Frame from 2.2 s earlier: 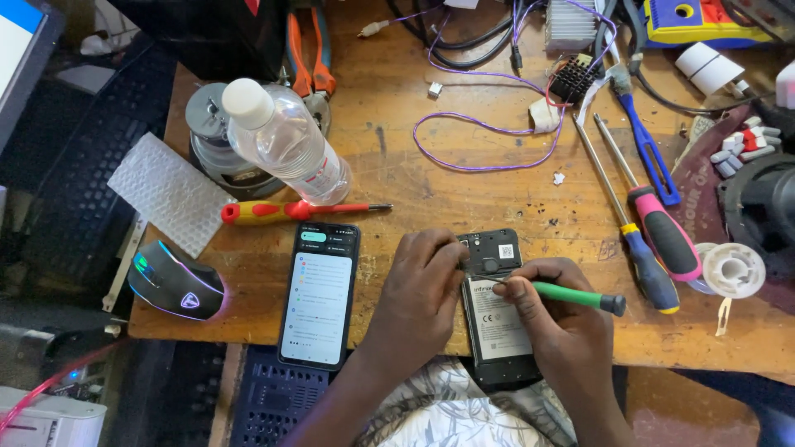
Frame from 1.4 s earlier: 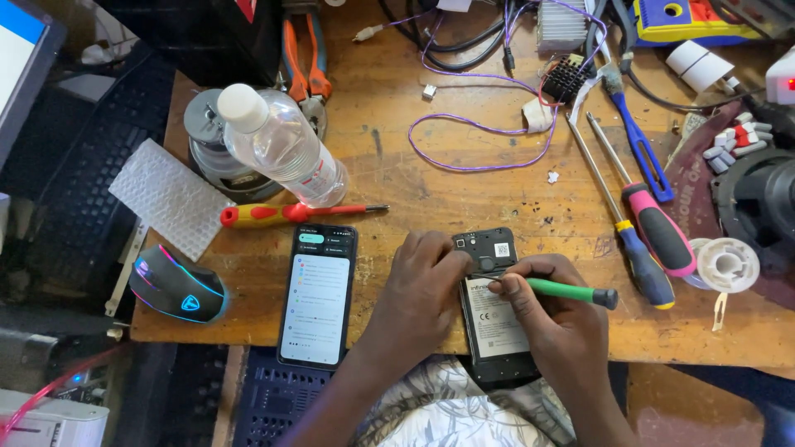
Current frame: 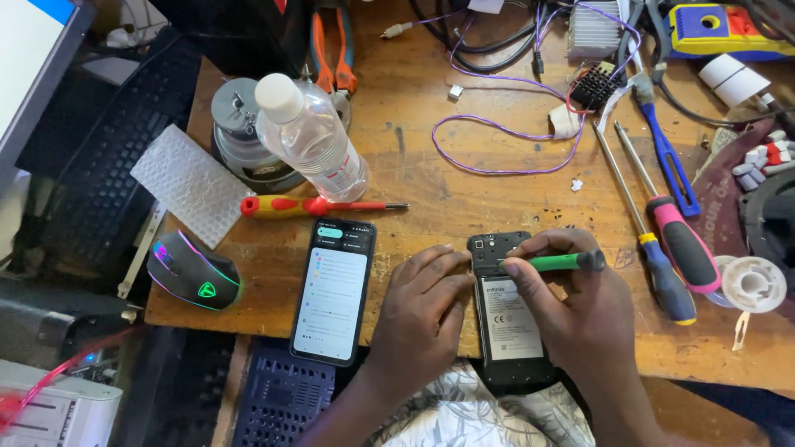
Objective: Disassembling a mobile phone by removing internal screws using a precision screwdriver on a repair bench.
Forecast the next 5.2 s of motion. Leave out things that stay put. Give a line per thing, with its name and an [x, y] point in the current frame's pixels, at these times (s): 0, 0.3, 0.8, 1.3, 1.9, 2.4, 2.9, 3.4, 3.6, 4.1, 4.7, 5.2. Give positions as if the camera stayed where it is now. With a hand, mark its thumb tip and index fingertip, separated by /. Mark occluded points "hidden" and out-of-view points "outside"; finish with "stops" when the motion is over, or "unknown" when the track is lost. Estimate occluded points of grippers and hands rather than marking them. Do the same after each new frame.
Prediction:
green precision screwdriver: [547, 263] [544, 265] [533, 272] [516, 260] [513, 261] [507, 249] [506, 217] [501, 205] [502, 199] [509, 202] [513, 199] [552, 201]
opened phone with exposed battery: [509, 309] [509, 308] [509, 308] [509, 310] [509, 310] [512, 311] [511, 273] [508, 266] [508, 265] [509, 266] stops
left hand: [466, 292]/[477, 276] [468, 290]/[476, 276] [466, 290]/[476, 275] [465, 293]/[475, 276] [466, 292]/[477, 276] [491, 317]/[484, 281] [516, 343]/[473, 243] [510, 333]/[478, 230] [507, 318]/[473, 232] [506, 316]/[481, 245] [475, 273]/[473, 251] [487, 234]/[482, 216]
right hand: [511, 264]/[530, 254] [508, 266]/[529, 254] [499, 274]/[516, 256] [492, 269]/[518, 214] [483, 270]/[520, 219] [489, 269]/[491, 216] [492, 219]/[487, 194] [490, 219]/[490, 177] [499, 210]/[496, 171] [500, 201]/[494, 185] [499, 211]/[507, 168] [568, 194]/[583, 160]

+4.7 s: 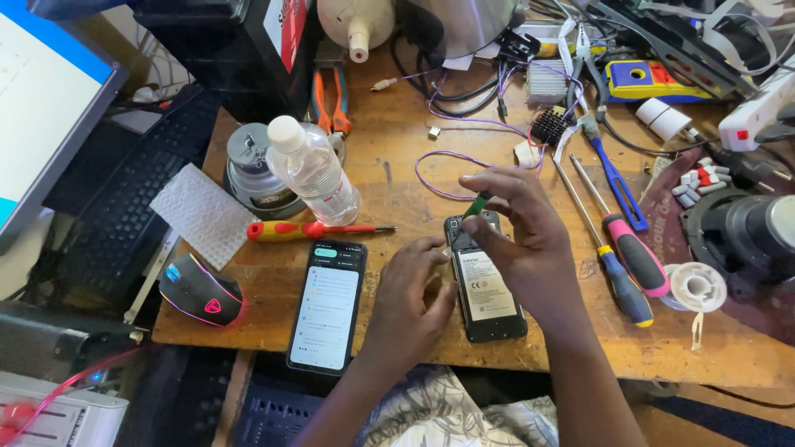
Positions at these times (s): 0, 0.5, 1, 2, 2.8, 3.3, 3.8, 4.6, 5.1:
green precision screwdriver: [473, 210] [506, 211] [626, 224] [571, 263] [558, 235] [583, 244] [575, 236] [597, 224] [534, 302]
black motherboard cover with white sticker: [473, 231] [473, 231] [476, 230] [480, 229] [478, 229] hidden hidden [563, 192] [563, 198]
left hand: [453, 282]/[451, 263] [462, 248]/[457, 232] [523, 236]/[528, 237] [473, 257]/[463, 212] [472, 255]/[468, 214] [470, 215]/[477, 196] [487, 270]/[486, 236] [504, 343]/[492, 287] [468, 301]/[463, 259]
right hand: [464, 221]/[466, 184] [519, 206]/[526, 177] [658, 221]/[690, 183] [595, 212]/[591, 201] [580, 223]/[609, 205] [617, 226]/[635, 214] [558, 240]/[558, 227] [576, 209]/[573, 193] [504, 294]/[504, 260]

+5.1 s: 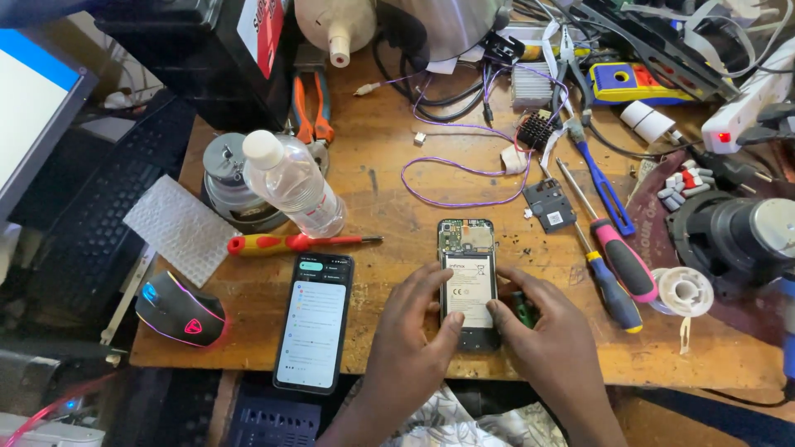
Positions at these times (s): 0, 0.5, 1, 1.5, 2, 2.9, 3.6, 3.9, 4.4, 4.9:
green precision screwdriver: [524, 313] [539, 314] [545, 319] [554, 314] [551, 311] [528, 302] stops
opened phone with exposed battery: [468, 284] [471, 282] [473, 294] [478, 304] [478, 302] [477, 308] stops
left hand: [457, 315]/[452, 271] [439, 285]/[427, 247] [459, 298]/[463, 266] [466, 308]/[468, 279] [467, 308]/[470, 278] [472, 311]/[479, 277] [475, 314]/[483, 282] stops
right hand: [494, 305]/[493, 270] [500, 309]/[513, 260] [509, 301]/[510, 275] [532, 281]/[529, 258] [525, 276]/[524, 254] [489, 285]/[487, 276] [490, 288]/[497, 289] [490, 287]/[493, 281] [490, 292]/[492, 293] [491, 290]/[493, 279]

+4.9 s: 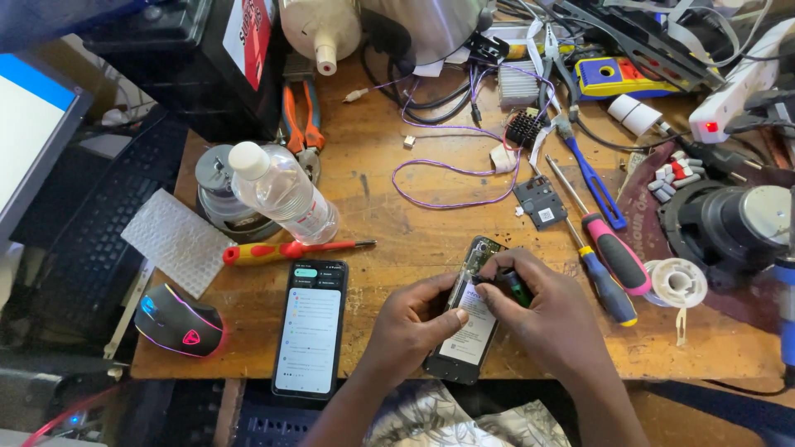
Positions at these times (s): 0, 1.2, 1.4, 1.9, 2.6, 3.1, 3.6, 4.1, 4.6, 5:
green precision screwdriver: [524, 298] [545, 304] [540, 306] [537, 304] [536, 319] [537, 344] [527, 313] [525, 325] [500, 345] [502, 344]
opened phone with exposed battery: [470, 310] [469, 301] [469, 300] [468, 304] [465, 287] [456, 275] [449, 271] [445, 267] [441, 264] [438, 262]
left hand: [468, 316]/[475, 284] [458, 305]/[459, 274] [460, 307]/[458, 272] [464, 312]/[469, 279] [446, 294]/[445, 265] [428, 263]/[470, 249] [419, 251]/[468, 242] [416, 248]/[461, 237] [408, 245]/[459, 234] [405, 246]/[452, 233]
right hand: [483, 289]/[486, 278] [510, 277]/[517, 266] [504, 285]/[503, 276] [504, 287]/[506, 282] [499, 306]/[500, 289] [546, 278]/[526, 268] [530, 308]/[556, 288] [526, 330]/[554, 317] [512, 383]/[524, 373] [519, 381]/[528, 382]

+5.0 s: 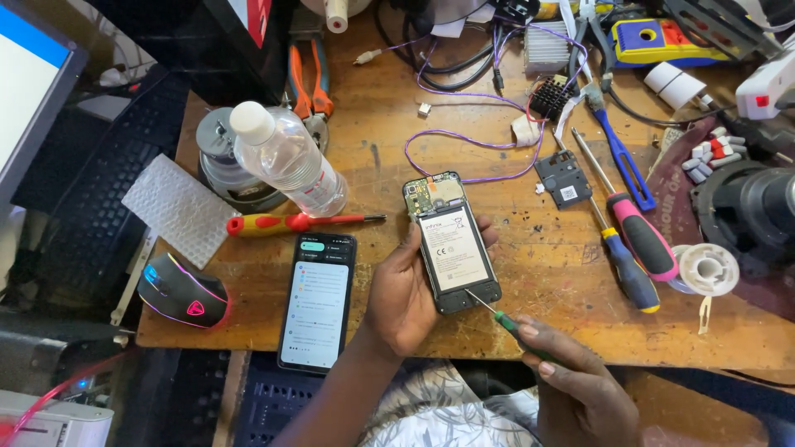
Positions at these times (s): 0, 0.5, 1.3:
green precision screwdriver: [517, 330] [526, 324] [545, 294]
opened phone with exposed battery: [451, 242] [452, 244] [474, 260]
left hand: [417, 224]/[467, 211] [415, 225]/[466, 209] [445, 245]/[481, 234]
right hand: [533, 370]/[543, 371] [548, 349]/[569, 355] [520, 266]/[505, 219]

